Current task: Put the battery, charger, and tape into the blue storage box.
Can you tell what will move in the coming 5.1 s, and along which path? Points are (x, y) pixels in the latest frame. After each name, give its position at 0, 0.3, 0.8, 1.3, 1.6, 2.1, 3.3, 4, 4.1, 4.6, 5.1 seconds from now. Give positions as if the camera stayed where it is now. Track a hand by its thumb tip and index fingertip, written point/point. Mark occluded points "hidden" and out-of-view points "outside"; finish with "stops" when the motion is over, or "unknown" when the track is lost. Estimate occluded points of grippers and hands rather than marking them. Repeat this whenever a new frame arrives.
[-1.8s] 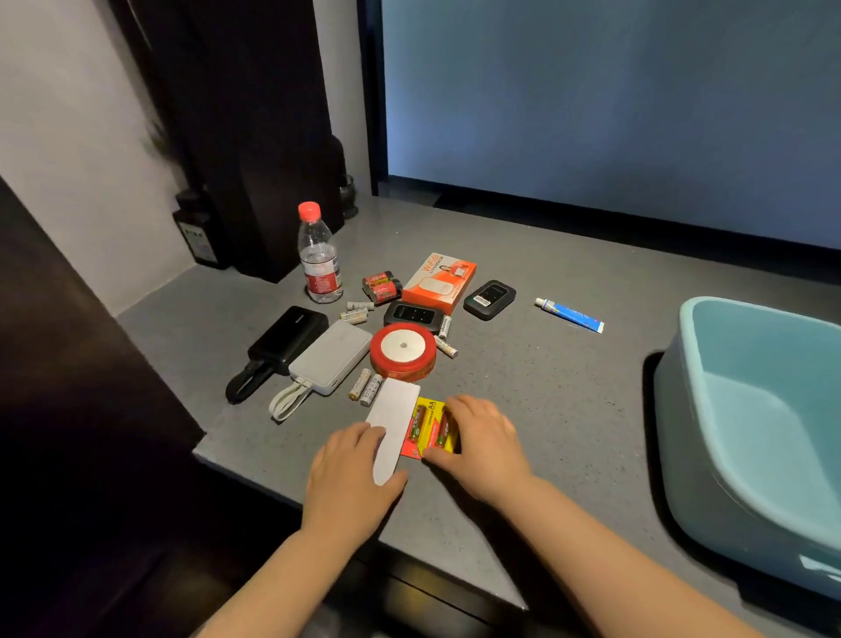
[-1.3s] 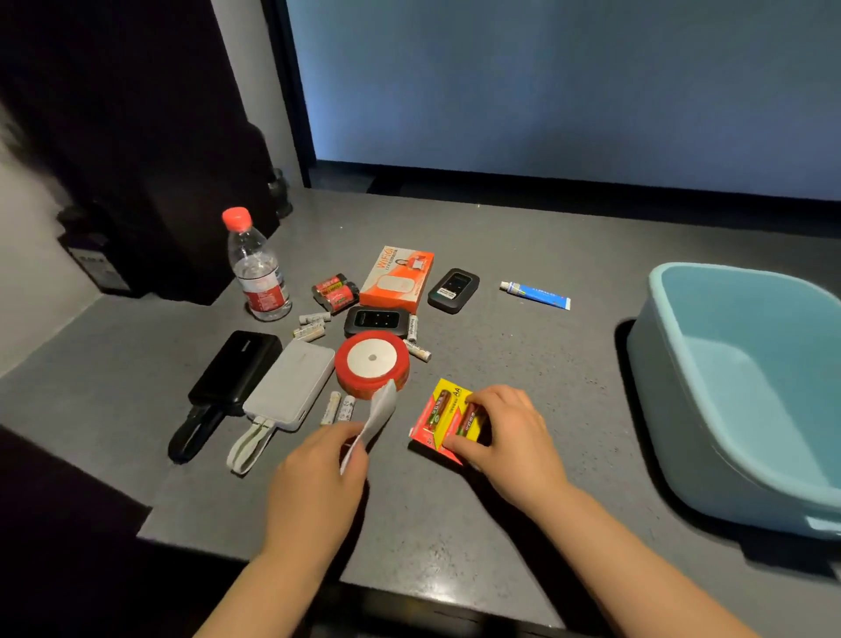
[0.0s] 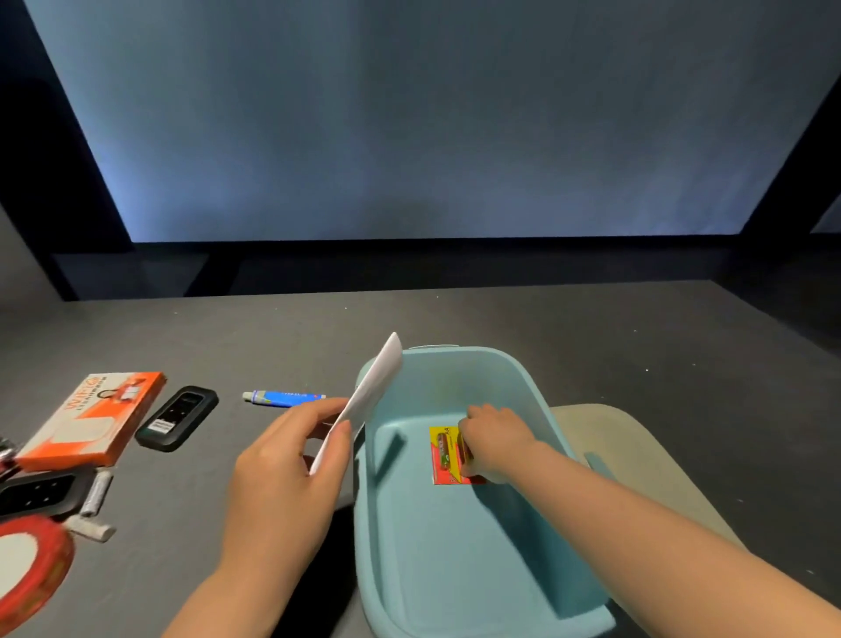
folded white paper: (359, 401) (398, 369) (462, 378) (417, 408) (415, 410) (418, 417) hidden hidden hidden (441, 418) (441, 418)
white AA battery: (89, 529) (89, 529) (89, 529) (89, 529) (89, 529) (89, 529) (89, 529) (88, 543) (94, 555) (86, 603) (101, 637)
left hand: (344, 429)/(360, 410) (381, 396)/(393, 383) (395, 460)/(380, 400) (371, 458)/(361, 396) (374, 456)/(367, 401) (369, 495)/(344, 445) outside outside outside outside outside
right hand: (464, 459)/(469, 435) (420, 386)/(419, 369) (477, 369)/(476, 378) (444, 401)/(423, 392) (442, 408)/(422, 402) (434, 430)/(420, 405) (63, 634)/(53, 598) (76, 562)/(63, 529) (82, 580)/(75, 542) outside/(84, 584) outside/(98, 619)

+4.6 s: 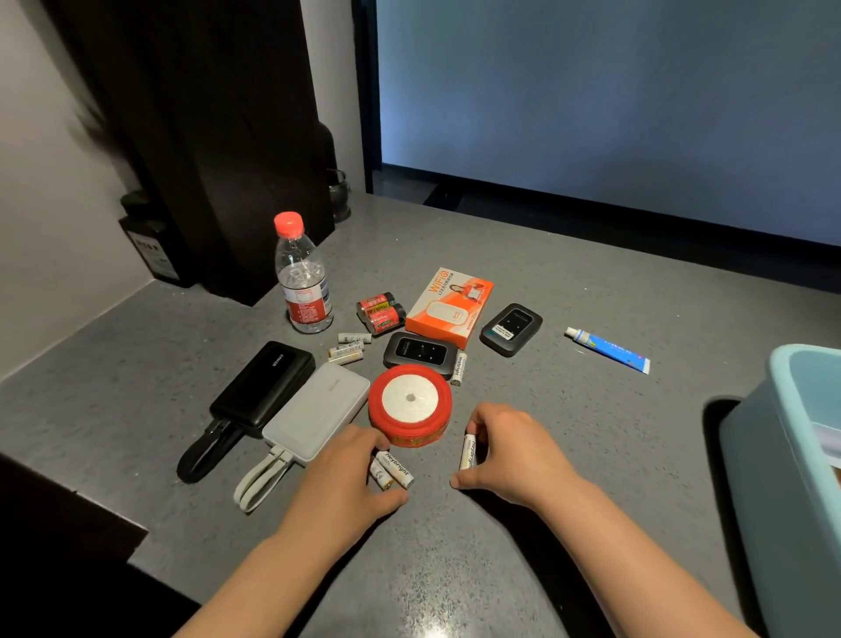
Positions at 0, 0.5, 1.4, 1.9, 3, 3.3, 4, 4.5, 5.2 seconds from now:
white AA battery: (380, 472) (385, 480) (693, 469) hidden hidden hidden hidden hidden hidden
white AA battery: (394, 468) (397, 473) (721, 469) outside hidden hidden hidden hidden hidden
white AA battery: (468, 453) (487, 487) outside outside (805, 493) (805, 489) hidden hidden hidden
black and gray pocket Wi-Fi device: (420, 353) (420, 353) (420, 353) (420, 353) (420, 353) (420, 353) (420, 353) (428, 351) (442, 367)
left hand: (413, 492)/(395, 449) (413, 490)/(396, 446) (747, 519)/(731, 450) outside outside/(833, 393) (830, 450)/(805, 402) (432, 428)/(412, 385) (443, 350)/(417, 320) (459, 387)/(438, 335)
right hand: (450, 481)/(472, 438) (473, 515)/(490, 472) (816, 525)/outside outside (800, 519)/(804, 473) (807, 495)/(814, 458) (560, 451)/(558, 425) (463, 365)/(460, 341) (486, 361)/(520, 322)

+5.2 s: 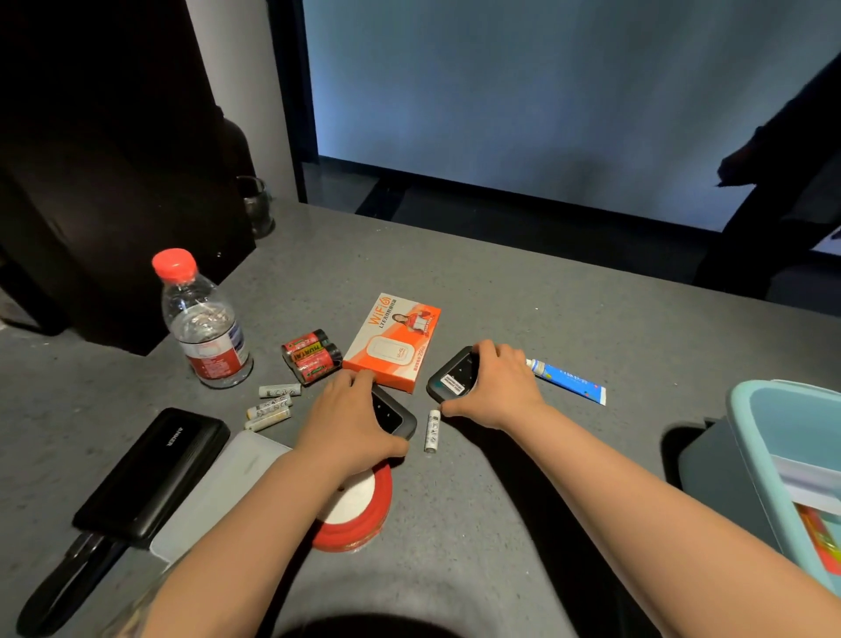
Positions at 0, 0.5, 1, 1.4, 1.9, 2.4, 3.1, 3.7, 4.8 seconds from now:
black pocket Wi-Fi device with white label: (459, 375) (499, 406) outside outside outside outside (827, 595) (824, 572) (829, 572)
black and gray pocket Wi-Fi device: (388, 413) (388, 400) (744, 520) outside outside (837, 545) outside outside outside
left hand: (407, 445)/(380, 379) (421, 440)/(379, 351) outside/(774, 452) outside outside outside outside outside outside/(832, 449)
right hand: (437, 406)/(472, 355) (477, 450)/(508, 371) outside outside outside/(828, 578) outside outside/(802, 539) outside/(826, 540) outside

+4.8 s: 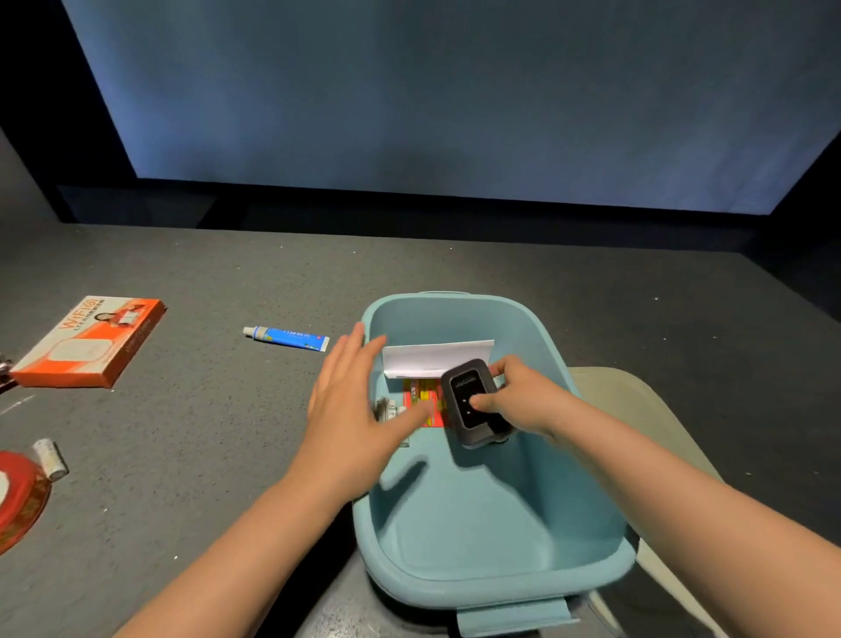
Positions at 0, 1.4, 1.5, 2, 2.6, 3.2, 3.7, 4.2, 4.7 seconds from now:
black and gray pocket Wi-Fi device: (476, 401) (489, 390) stops
white power bank: hidden outside outside outside outside outside outside (33, 628) (449, 436)
black power bank: hidden outside outside outside outside outside outside outside (219, 442)
left hand: (432, 406)/(390, 328) (147, 514)/(142, 476) (38, 535)/(27, 493) outside outside outside outside outside (254, 511)/(216, 389)
right hand: (468, 398)/(478, 383) (193, 480)/(164, 444) (133, 493)/(107, 462) (60, 475)/(4, 423) outside outside outside outside/(64, 574) (412, 523)/(466, 405)

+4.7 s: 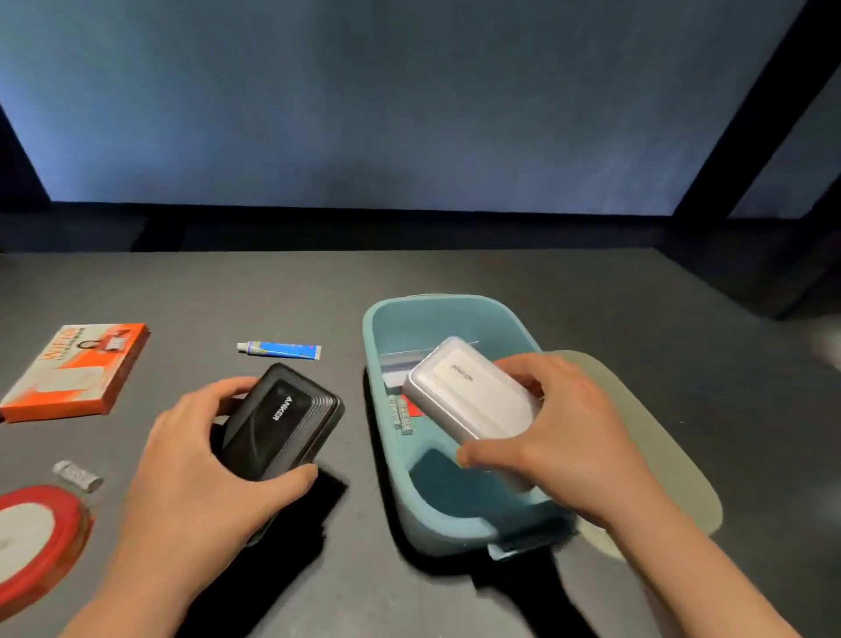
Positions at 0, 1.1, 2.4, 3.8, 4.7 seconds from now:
white power bank: (473, 399) (413, 388) (408, 378) hidden hidden
black power bank: (280, 429) (365, 378) (449, 359) (412, 373) hidden
left hand: (316, 484)/(271, 384) (393, 422)/(359, 346) (416, 360)/(441, 345) (348, 409)/(338, 364) outside
right hand: (456, 467)/(480, 375) (383, 410)/(436, 366) (419, 344)/(425, 346) (392, 347)/(430, 332) (76, 490)/(24, 460)

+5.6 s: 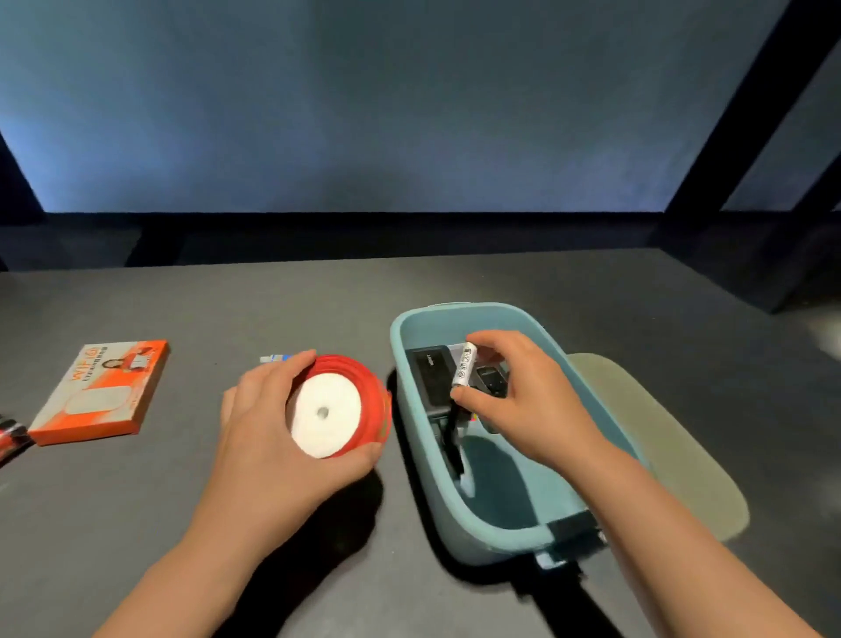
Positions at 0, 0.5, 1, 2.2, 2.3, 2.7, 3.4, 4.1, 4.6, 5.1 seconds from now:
white AA battery: (464, 367) (583, 347) (506, 378) hidden hidden hidden hidden hidden hidden hidden
red tape roll: (331, 413) (526, 444) (502, 454) stops
orange and white Wi-Fi box: (101, 389) (101, 389) (101, 389) (101, 389) (101, 389) (110, 380) (223, 342) (499, 351) (515, 397) (513, 396)
small blue tube: (279, 358) (279, 358) (279, 358) (279, 358) (279, 358) (297, 362) (308, 350) (590, 354) (574, 347) (527, 365)
left hand: (382, 458)/(330, 352) (539, 483)/(531, 407) (500, 426)/(494, 382) (243, 433)/(228, 402) (190, 434)/(172, 403) (142, 411)/(83, 378) (244, 363)/(191, 325) (529, 370)/(475, 332) (540, 433)/(494, 373) (505, 379)/(484, 340)
right hand: (453, 390)/(461, 341) (570, 367)/(575, 326) (508, 388)/(494, 365) (296, 427)/(279, 403) (252, 434)/(239, 406) (276, 375)/(272, 350) (282, 322)/(291, 322) (579, 322)/(587, 320) (565, 317)/(569, 315) (510, 332)/(518, 323)

